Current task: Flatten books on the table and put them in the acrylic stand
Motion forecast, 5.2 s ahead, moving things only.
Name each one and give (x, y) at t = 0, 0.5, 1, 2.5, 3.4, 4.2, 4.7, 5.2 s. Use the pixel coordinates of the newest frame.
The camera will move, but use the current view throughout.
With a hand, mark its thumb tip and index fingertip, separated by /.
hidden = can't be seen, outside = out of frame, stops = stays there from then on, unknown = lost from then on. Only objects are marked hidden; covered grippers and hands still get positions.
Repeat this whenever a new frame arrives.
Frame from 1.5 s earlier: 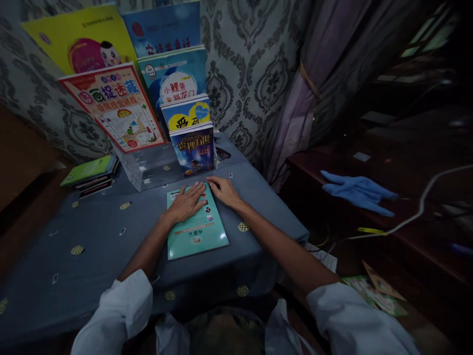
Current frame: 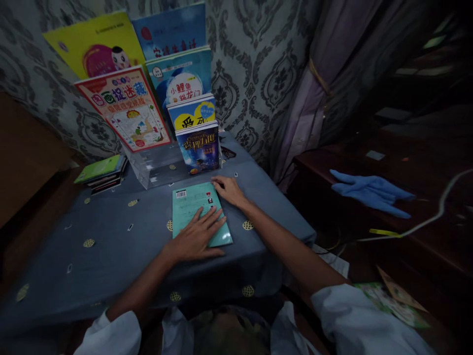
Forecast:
teal Journey to the West book: (200, 215) (197, 207) (196, 199) stops
left hand: (225, 253)/(229, 218) (222, 237)/(225, 210) (220, 223)/(221, 200) (210, 197)/(213, 189) (207, 215)/(215, 207) (173, 190)/(177, 185) (173, 209)/(178, 201) (173, 242)/(181, 228)

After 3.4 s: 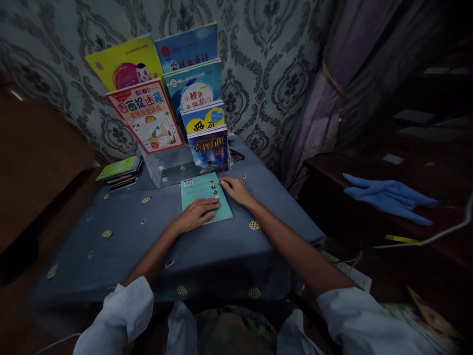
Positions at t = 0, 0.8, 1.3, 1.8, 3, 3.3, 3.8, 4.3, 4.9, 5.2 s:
left hand: (215, 213)/(222, 206) (183, 189)/(187, 185) (183, 206)/(188, 199) (182, 237)/(190, 224) (183, 234)/(189, 223) (186, 210)/(188, 201) (198, 185)/(198, 184) (216, 178)/(217, 175) (217, 182)/(219, 175) (220, 187)/(221, 178)
right hand: (221, 182)/(215, 182) (221, 184)/(215, 182) (221, 184)/(214, 183) (217, 190)/(213, 187) (217, 240)/(215, 215) (219, 239)/(216, 216) (220, 239)/(216, 216) stops

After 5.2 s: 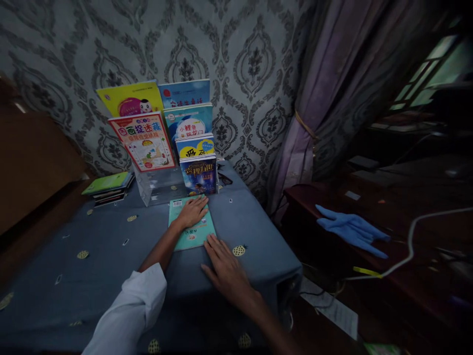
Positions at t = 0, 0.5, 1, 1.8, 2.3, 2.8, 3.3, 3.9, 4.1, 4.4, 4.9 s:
teal Journey to the West book: (191, 222) (190, 220) (190, 221) (188, 220) (188, 219) (191, 218) (192, 220) (192, 231) (191, 249) (187, 264) (181, 257)
left hand: (207, 209)/(209, 200) (211, 223)/(214, 211) (210, 233)/(215, 223) (204, 247)/(209, 229) (196, 245)/(199, 231) (198, 243)/(201, 225) (200, 244)/(199, 224) (201, 269)/(198, 238) (200, 299)/(197, 256) (184, 293)/(195, 276) (163, 275)/(170, 258)
right hand: (205, 264)/(202, 241) (205, 262)/(200, 241) (205, 260)/(201, 242) (208, 255)/(202, 239) (188, 222)/(183, 217) (183, 207)/(177, 202) (188, 205)/(183, 201) (189, 215)/(183, 209) (186, 228)/(180, 219) (185, 249)/(178, 240) (208, 275)/(196, 247)

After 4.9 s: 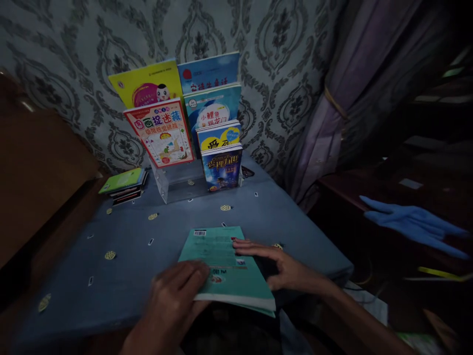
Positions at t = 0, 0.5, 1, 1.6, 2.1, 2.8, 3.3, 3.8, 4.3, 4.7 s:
teal Journey to the West book: (223, 265) (213, 237) (213, 215) (212, 228) (213, 229) (212, 230) (213, 230) (211, 228) stops
left hand: (212, 291)/(214, 269) (201, 238)/(181, 204) (177, 202)/(187, 201) (193, 215)/(184, 207) (195, 218)/(190, 207) (222, 210)/(223, 199) (226, 209)/(226, 198) (223, 209)/(229, 204) (230, 241)/(240, 234) (234, 263)/(248, 256)
right hand: (258, 286)/(234, 251) (240, 237)/(229, 231) (233, 212)/(223, 211) (224, 217)/(222, 208) (226, 212)/(218, 203) (230, 207)/(221, 196) (231, 203)/(224, 193) (229, 200)/(220, 194) (225, 204)/(219, 196) (225, 205)/(218, 197)

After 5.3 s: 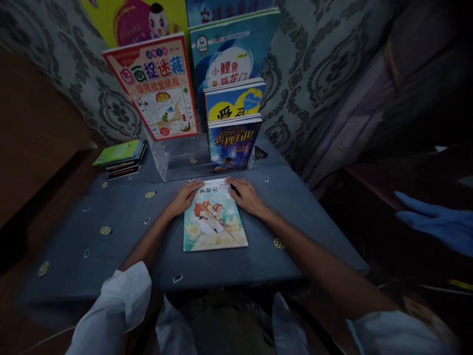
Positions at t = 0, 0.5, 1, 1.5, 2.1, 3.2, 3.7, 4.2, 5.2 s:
left hand: (200, 192)/(208, 186) (189, 184)/(197, 176) (191, 184)/(199, 179) (197, 191)/(203, 185) (197, 192)/(203, 185) (222, 191)/(226, 181) (228, 193)/(234, 183) (232, 232)/(246, 226) (198, 204)/(196, 188)
right hand: (229, 189)/(222, 181) (208, 193)/(202, 188) (186, 223)/(174, 219) (182, 258)/(173, 243) (222, 238)/(208, 224) (218, 247)/(209, 226) (219, 249)/(210, 228) (219, 242)/(224, 207) (219, 248)/(217, 216)

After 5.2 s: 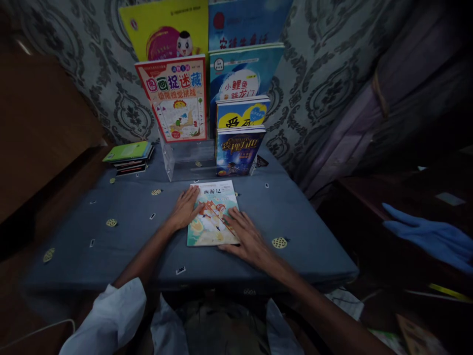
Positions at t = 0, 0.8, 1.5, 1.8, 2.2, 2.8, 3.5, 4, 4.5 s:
right hand: (221, 245)/(221, 215) (222, 197)/(222, 185) (223, 199)/(222, 186) (224, 199)/(222, 187) (223, 207)/(221, 194) (211, 228)/(201, 215) (219, 235)/(209, 227) (221, 233)/(214, 219) (227, 227)/(226, 210)

